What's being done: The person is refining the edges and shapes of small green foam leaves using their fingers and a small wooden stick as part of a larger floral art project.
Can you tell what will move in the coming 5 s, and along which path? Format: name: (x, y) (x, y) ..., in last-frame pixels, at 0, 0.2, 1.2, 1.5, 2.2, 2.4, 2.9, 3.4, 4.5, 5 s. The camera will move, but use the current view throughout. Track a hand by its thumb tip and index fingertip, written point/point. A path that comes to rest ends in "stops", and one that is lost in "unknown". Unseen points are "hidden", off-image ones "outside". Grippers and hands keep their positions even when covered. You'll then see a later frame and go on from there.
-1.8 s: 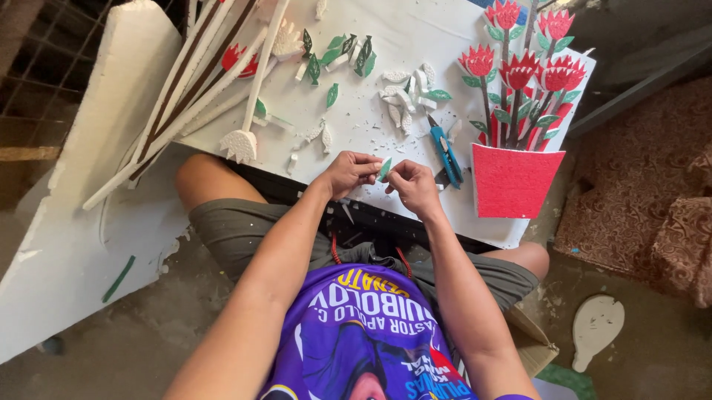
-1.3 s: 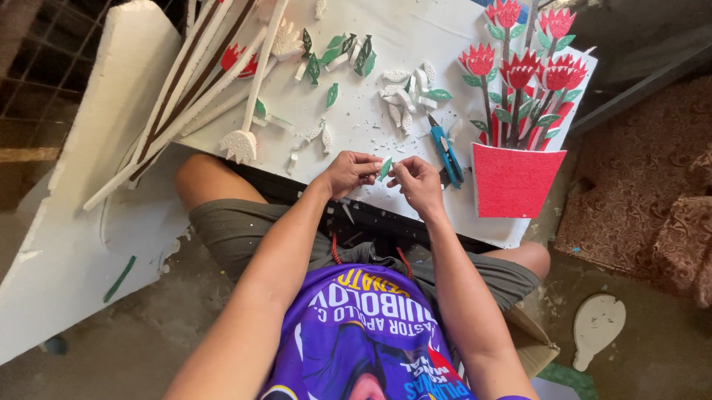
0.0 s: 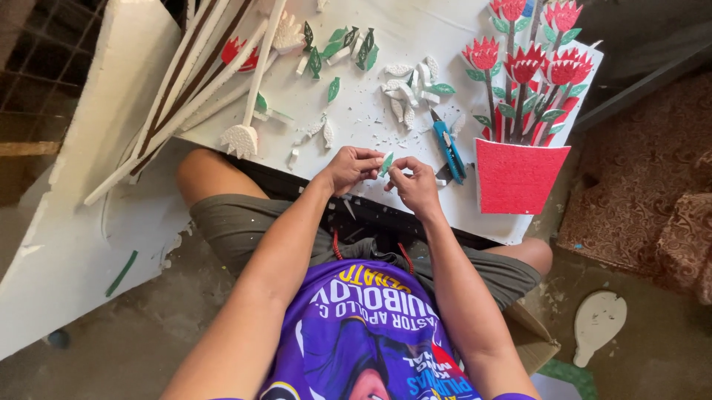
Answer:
right hand: (392, 172)/(388, 172) (392, 172)/(389, 173) (394, 171)/(390, 172) (398, 164)/(394, 166) (391, 170)/(387, 168) (390, 170)/(386, 172) (397, 168)/(395, 171) (404, 161)/(401, 165) (394, 158)/(392, 160) (395, 158)/(392, 160)

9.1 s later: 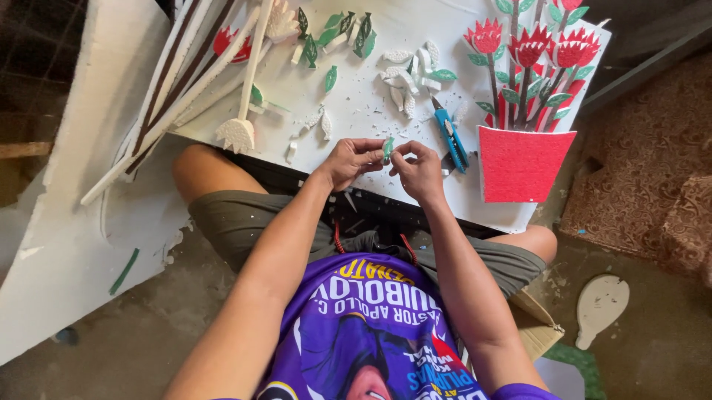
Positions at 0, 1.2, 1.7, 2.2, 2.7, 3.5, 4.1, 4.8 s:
slim wooden stick tool: hidden (408, 196) (408, 194) (410, 198) (428, 197) (458, 197) hidden hidden
left hand: (386, 153)/(388, 143) (390, 153)/(392, 142) (388, 152)/(388, 139) (386, 143)/(390, 134) (392, 132)/(398, 128) stops
right hand: (394, 154)/(391, 155) (413, 154)/(413, 158) (413, 154)/(413, 157) (407, 157)/(406, 160) (405, 140)/(403, 143) stops

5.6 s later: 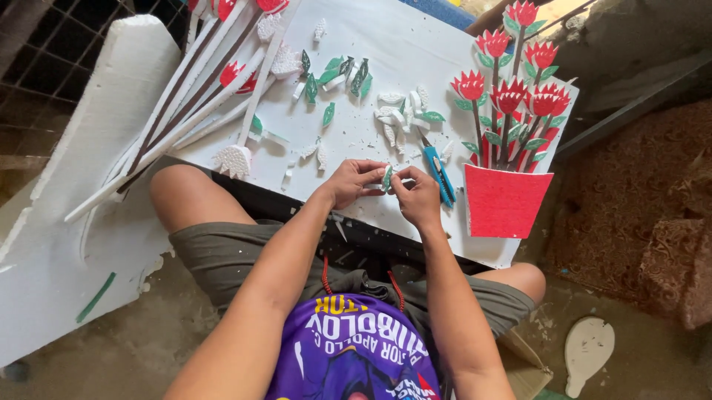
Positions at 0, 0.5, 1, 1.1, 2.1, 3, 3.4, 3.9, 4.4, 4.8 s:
small green foam leaf: (387, 179) (386, 178) (385, 175) (384, 175) (380, 156) (380, 163) stops
slim wooden stick tool: (446, 233) (445, 228) (443, 223) (442, 220) hidden hidden hidden hidden hidden hidden
left hand: (385, 172)/(390, 167) (386, 170)/(390, 165) (382, 168)/(388, 164) (382, 166)/(388, 163) (376, 153)/(386, 145) (375, 165)/(383, 155) stops
right hand: (394, 177)/(391, 180) (394, 180)/(390, 182) (390, 192)/(390, 193) (387, 194)/(387, 194) (387, 157)/(385, 161) (392, 164)/(389, 165) stops

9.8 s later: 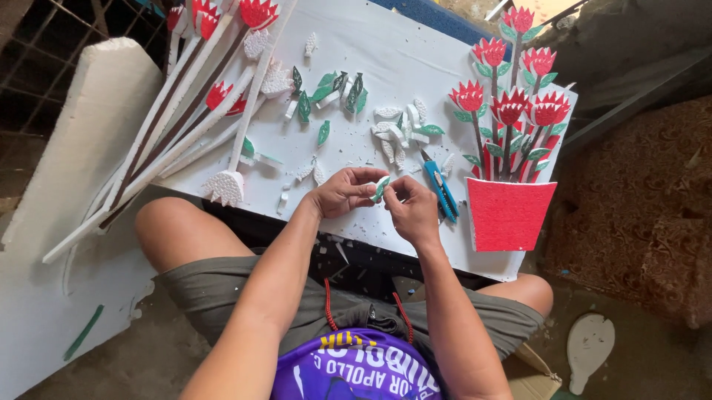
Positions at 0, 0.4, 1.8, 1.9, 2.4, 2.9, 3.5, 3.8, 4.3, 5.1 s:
slim wooden stick tool: hidden hidden hidden hidden hidden (404, 260) (392, 240) (396, 239) (400, 241) (390, 215)

